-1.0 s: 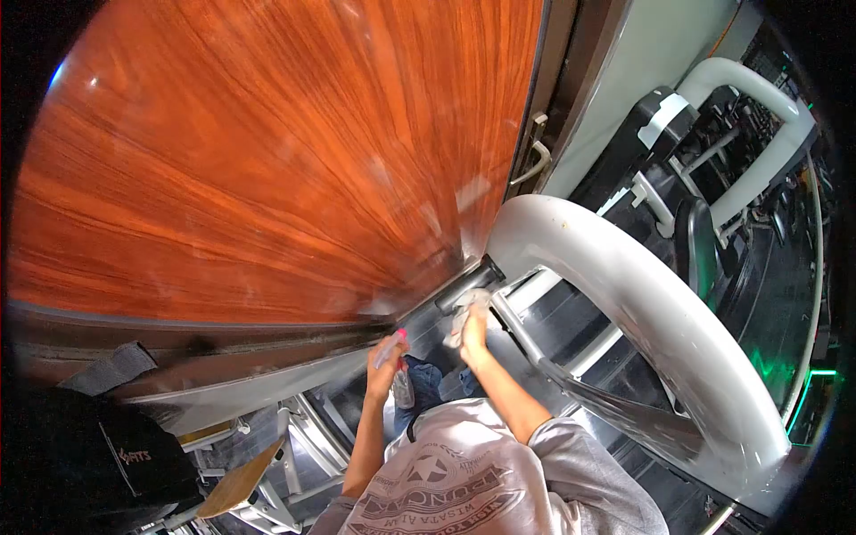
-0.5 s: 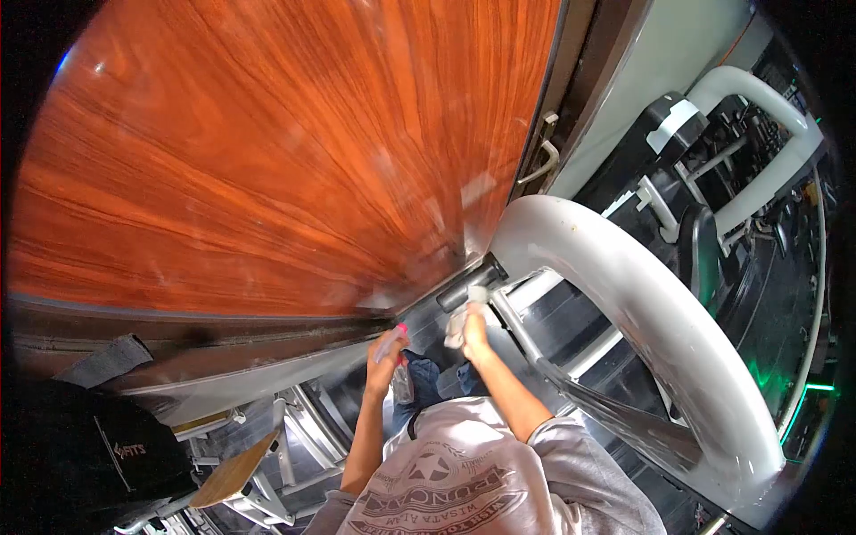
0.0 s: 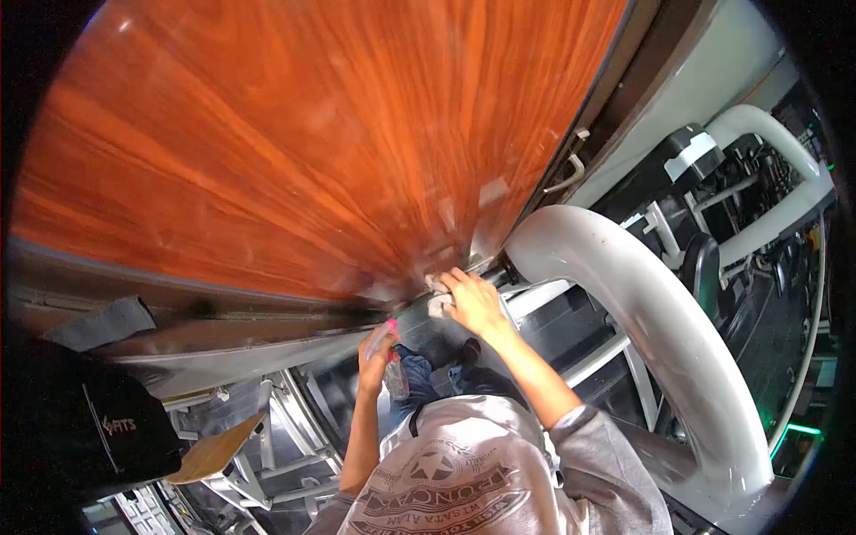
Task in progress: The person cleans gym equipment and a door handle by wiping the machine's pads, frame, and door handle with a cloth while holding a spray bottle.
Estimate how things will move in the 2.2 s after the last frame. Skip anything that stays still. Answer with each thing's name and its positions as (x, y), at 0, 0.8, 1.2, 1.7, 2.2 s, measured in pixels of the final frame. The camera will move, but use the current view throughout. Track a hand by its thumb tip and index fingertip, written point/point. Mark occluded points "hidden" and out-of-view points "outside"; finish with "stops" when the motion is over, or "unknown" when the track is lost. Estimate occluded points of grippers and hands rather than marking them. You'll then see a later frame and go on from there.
clear spray bottle with pink nozzle: (392, 360) (388, 361) (427, 339) (453, 306) (430, 294)
grey cleaning cloth: (439, 296) (455, 314) (522, 315) (521, 290) (508, 282)
left hand: (392, 331)/(397, 329) (388, 332)/(395, 335) (443, 314)/(443, 316) (474, 286)/(470, 292) (455, 276)/(453, 282)
right hand: (441, 301)/(443, 282) (461, 319)/(453, 312) (533, 315)/(540, 306) (513, 282)/(528, 287) (513, 268)/(524, 284)

